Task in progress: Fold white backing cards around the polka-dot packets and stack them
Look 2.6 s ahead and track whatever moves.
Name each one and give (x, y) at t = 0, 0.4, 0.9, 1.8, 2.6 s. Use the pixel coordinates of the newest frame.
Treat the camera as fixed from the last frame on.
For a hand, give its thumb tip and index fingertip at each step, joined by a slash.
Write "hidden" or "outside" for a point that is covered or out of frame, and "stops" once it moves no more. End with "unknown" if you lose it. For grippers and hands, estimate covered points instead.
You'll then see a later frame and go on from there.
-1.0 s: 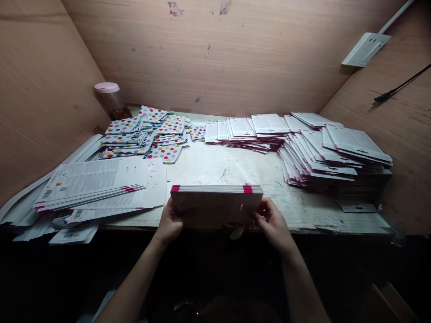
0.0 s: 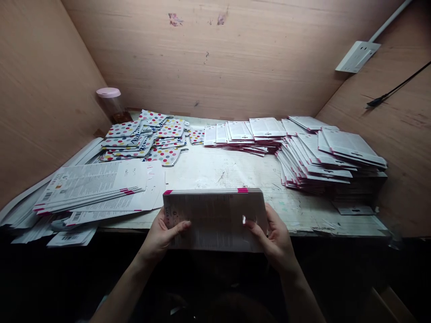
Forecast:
stack of white backing cards: (215, 220) (202, 230) (184, 224) (180, 227) (192, 239)
left hand: (190, 222)/(182, 201) (182, 235)/(170, 214) (166, 235)/(151, 216) (160, 237)/(150, 217) (174, 254)/(159, 232)
right hand: (250, 222)/(250, 212) (252, 219)/(249, 227) (259, 239)/(260, 244) (254, 233)/(246, 224) (234, 224)/(231, 210)

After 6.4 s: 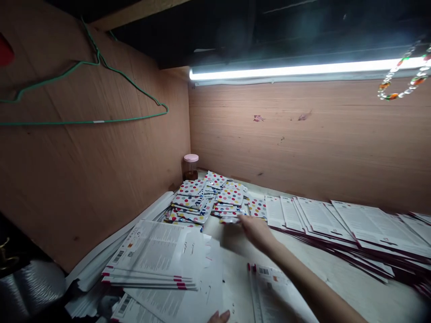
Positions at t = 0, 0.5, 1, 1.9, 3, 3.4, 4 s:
bunch of polka-dot packets: (230, 201) (231, 196) (290, 239) outside stops
right hand: (245, 220)/(238, 218) (224, 211)/(221, 197) (330, 265)/(302, 239) unknown

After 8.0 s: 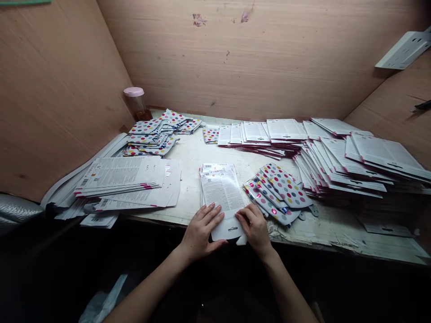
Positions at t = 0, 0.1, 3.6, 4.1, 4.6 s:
white backing card: (223, 204) (222, 205) (220, 136) stops
white backing card: hidden hidden (198, 227) (208, 226) (205, 214)
polka-dot packet: hidden hidden (291, 183) (291, 183) (282, 183)
right hand: (240, 213)/(238, 217) (239, 211)/(238, 216) (241, 239)/(237, 235) (258, 246)/(244, 225) (281, 193)/(281, 178)

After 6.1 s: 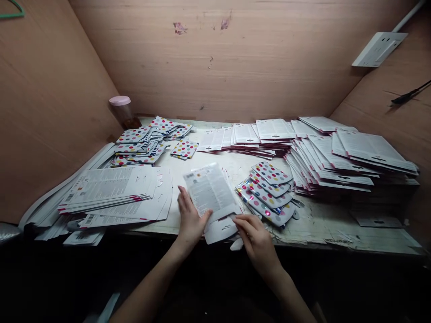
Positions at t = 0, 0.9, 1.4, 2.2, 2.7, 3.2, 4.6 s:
white backing card: (211, 201) (210, 210) (214, 208) (206, 196) (213, 141) (207, 139) (207, 139)
white backing card: hidden hidden hidden hidden (216, 180) (216, 180) (182, 223)
right hand: (244, 230)/(233, 224) (226, 212)/(226, 216) (228, 267)/(231, 263) (248, 234)/(242, 218) unknown

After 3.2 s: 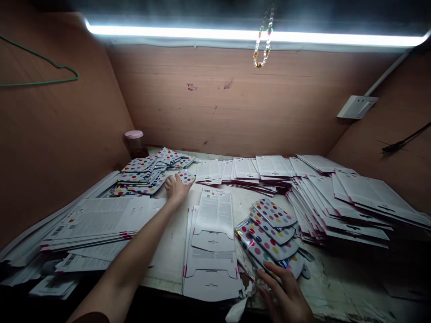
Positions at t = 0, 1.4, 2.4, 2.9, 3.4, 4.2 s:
white backing card: (214, 220) (170, 281) (181, 275) (208, 260) (211, 269) (213, 268)
polka-dot packet: hidden (262, 243) (228, 318) hidden hidden hidden
left hand: (197, 187)/(181, 181) (141, 264)/(184, 223) (143, 260)/(196, 230) (204, 244)/(192, 224) outside/(214, 285) outside/(215, 284)
right hand: (267, 290)/(261, 275) (262, 244)/(261, 241) outside/(219, 304) (242, 313)/(227, 299) (234, 284)/(231, 286) outside

